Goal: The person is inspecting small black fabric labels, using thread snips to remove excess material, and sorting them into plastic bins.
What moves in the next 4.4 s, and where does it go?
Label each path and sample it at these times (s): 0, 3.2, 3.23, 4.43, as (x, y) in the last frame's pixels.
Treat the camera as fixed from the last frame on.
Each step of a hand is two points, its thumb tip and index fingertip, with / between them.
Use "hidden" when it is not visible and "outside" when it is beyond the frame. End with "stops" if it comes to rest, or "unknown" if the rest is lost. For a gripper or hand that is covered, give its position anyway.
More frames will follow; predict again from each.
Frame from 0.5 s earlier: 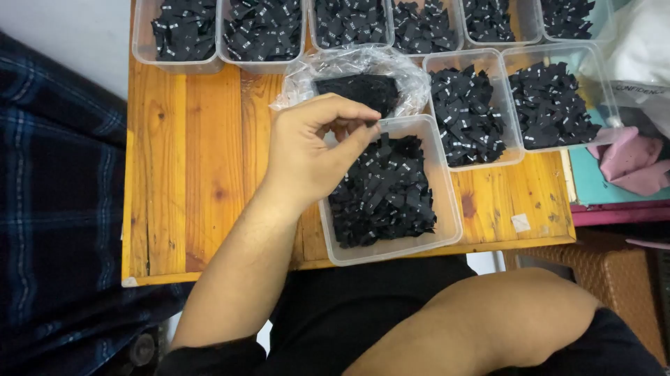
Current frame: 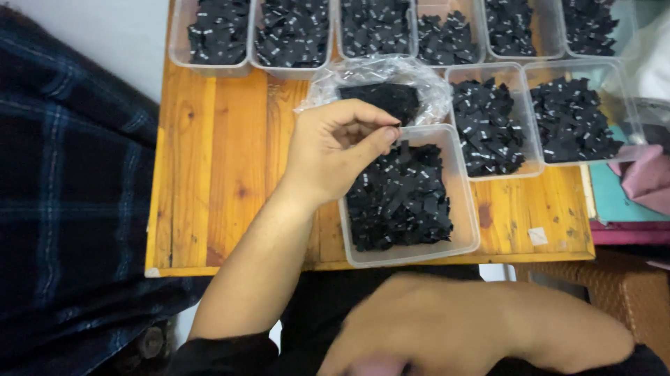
pink-handled thread snips: hidden (608, 147) (608, 148) (489, 205)
small black fabric label: (397, 126) hidden hidden (435, 207)
left hand: (394, 133)/(394, 126) (396, 221)/(381, 210) (397, 221)/(381, 208) (434, 211)/(432, 209)

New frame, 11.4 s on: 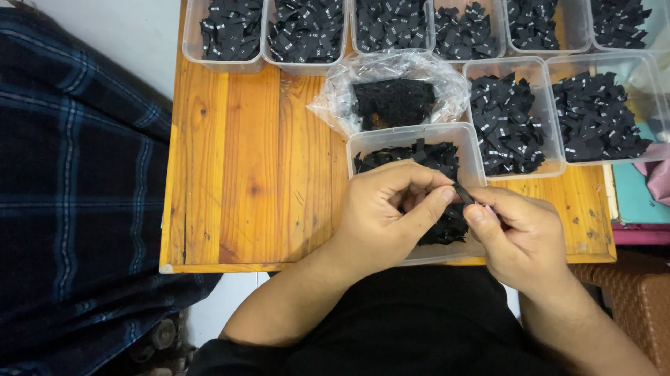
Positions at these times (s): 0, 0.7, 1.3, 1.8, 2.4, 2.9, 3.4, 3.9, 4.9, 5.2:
pink-handled thread snips: (474, 203) (475, 200) (446, 149) hidden hidden (500, 133) (497, 149) (493, 151) (487, 157) (494, 151)
small black fabric label: (454, 187) (453, 183) (432, 136) (413, 117) (418, 110) (419, 121) (442, 154) stops
left hand: (450, 190)/(451, 193) (447, 185)/(447, 192) (427, 134)/(431, 134) (409, 112)/(415, 114) (404, 108)/(410, 104) (414, 122)/(428, 118) (438, 168)/(443, 118) (433, 164)/(434, 121) (419, 147)/(420, 121) (437, 163)/(433, 144)
right hand: (471, 209)/(458, 196) (468, 204)/(460, 204) (447, 146)/(433, 151) (429, 119)/(413, 142) (448, 106)/(426, 119) (460, 131)/(454, 129) (458, 150)/(457, 156) (453, 153)/(451, 154) (449, 157)/(448, 160) (453, 152)/(451, 156)

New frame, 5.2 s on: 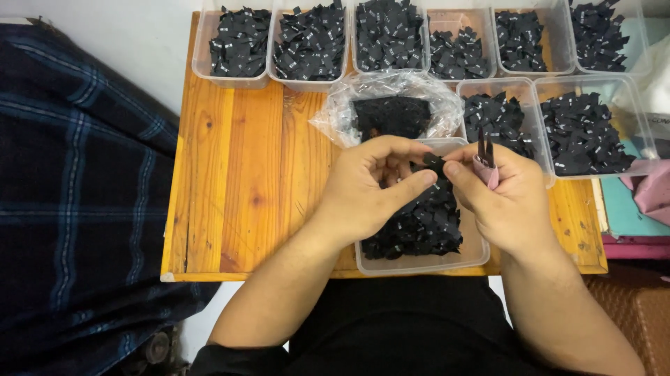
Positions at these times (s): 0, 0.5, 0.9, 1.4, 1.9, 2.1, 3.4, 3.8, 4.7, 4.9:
pink-handled thread snips: (486, 165) (479, 171) (484, 173) (455, 162) (449, 169) (465, 169) (484, 166) (471, 172) (477, 196) (478, 196)
small black fabric label: (434, 163) (408, 171) (427, 170) (431, 166) (431, 170) (430, 164) (438, 150) (422, 149) (435, 171) (437, 173)
left hand: (432, 175)/(429, 157) (409, 172)/(398, 172) (421, 177)/(417, 174) (416, 167)/(428, 166) (427, 169)/(429, 169) (421, 163)/(421, 165) (428, 143)/(433, 146) (426, 154)/(419, 148) (432, 175)/(436, 166) (435, 178)/(437, 169)
right hand: (448, 165)/(446, 169) (518, 149)/(439, 151) (447, 177)/(440, 168) (452, 172)/(441, 159) (439, 182)/(443, 158) (441, 175)/(441, 156) (440, 164)/(446, 164) (444, 180)/(458, 149) (466, 199)/(467, 180) (466, 200)/(467, 181)

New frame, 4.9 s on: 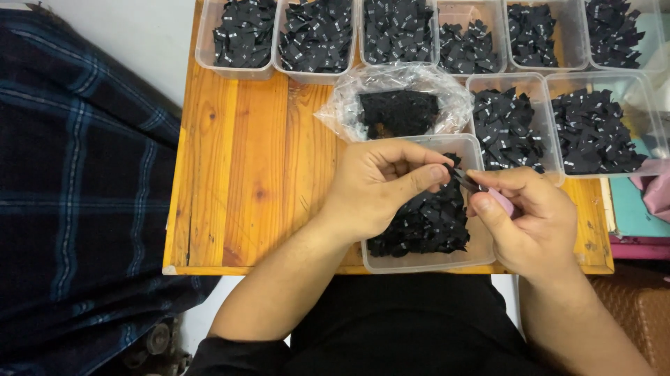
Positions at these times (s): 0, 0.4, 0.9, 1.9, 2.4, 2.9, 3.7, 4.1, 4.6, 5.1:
pink-handled thread snips: (488, 193) (489, 195) (488, 198) (486, 203) (484, 208) (485, 207) (487, 201) stops
small black fabric label: (448, 168) (450, 173) (452, 178) (452, 186) (451, 194) (454, 192) (452, 185) (453, 183) stops
left hand: (446, 174)/(449, 165) (446, 178)/(451, 169) (447, 179)/(453, 173) (446, 184)/(449, 183) (449, 188)/(445, 194) (448, 187)/(451, 187) (449, 188)/(452, 179) stops
right hand: (476, 196)/(477, 177) (475, 199)/(478, 179) (475, 202)/(477, 181) (472, 207)/(478, 185) (468, 216)/(473, 192) (469, 212)/(476, 190) (473, 206)/(478, 184) (474, 203)/(478, 182) (475, 203)/(479, 182) (478, 200)/(483, 181)

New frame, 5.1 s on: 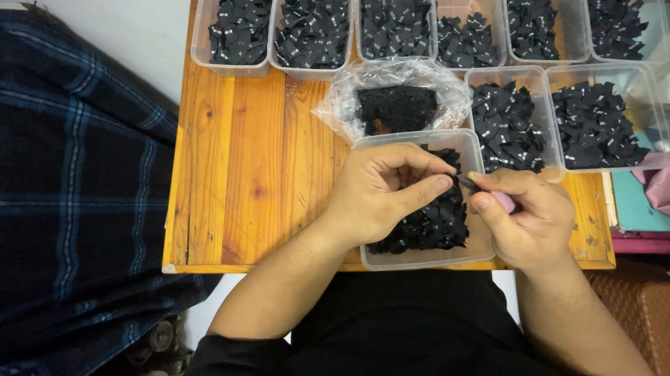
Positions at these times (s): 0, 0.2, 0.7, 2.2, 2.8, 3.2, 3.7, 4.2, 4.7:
pink-handled thread snips: (491, 194) (493, 193) (490, 193) (489, 193) (487, 193) (486, 191) (484, 189) (457, 142) (465, 117)
small black fabric label: (454, 176) (454, 174) (454, 175) (454, 174) (454, 175) (453, 173) (450, 172) (420, 125) (408, 118)
left hand: (448, 181)/(452, 172) (448, 179)/(451, 170) (449, 178)/(454, 169) (450, 179)/(454, 170) (448, 178)/(453, 169) (447, 176)/(450, 168) (442, 175)/(447, 166) (413, 130)/(417, 119) (406, 124)/(412, 112)
right hand: (477, 195)/(482, 177) (478, 194)/(482, 175) (475, 193)/(480, 175) (472, 193)/(477, 174) (471, 193)/(477, 174) (467, 191)/(474, 171) (464, 188)/(470, 170) (435, 137)/(434, 128) (447, 116)/(447, 112)

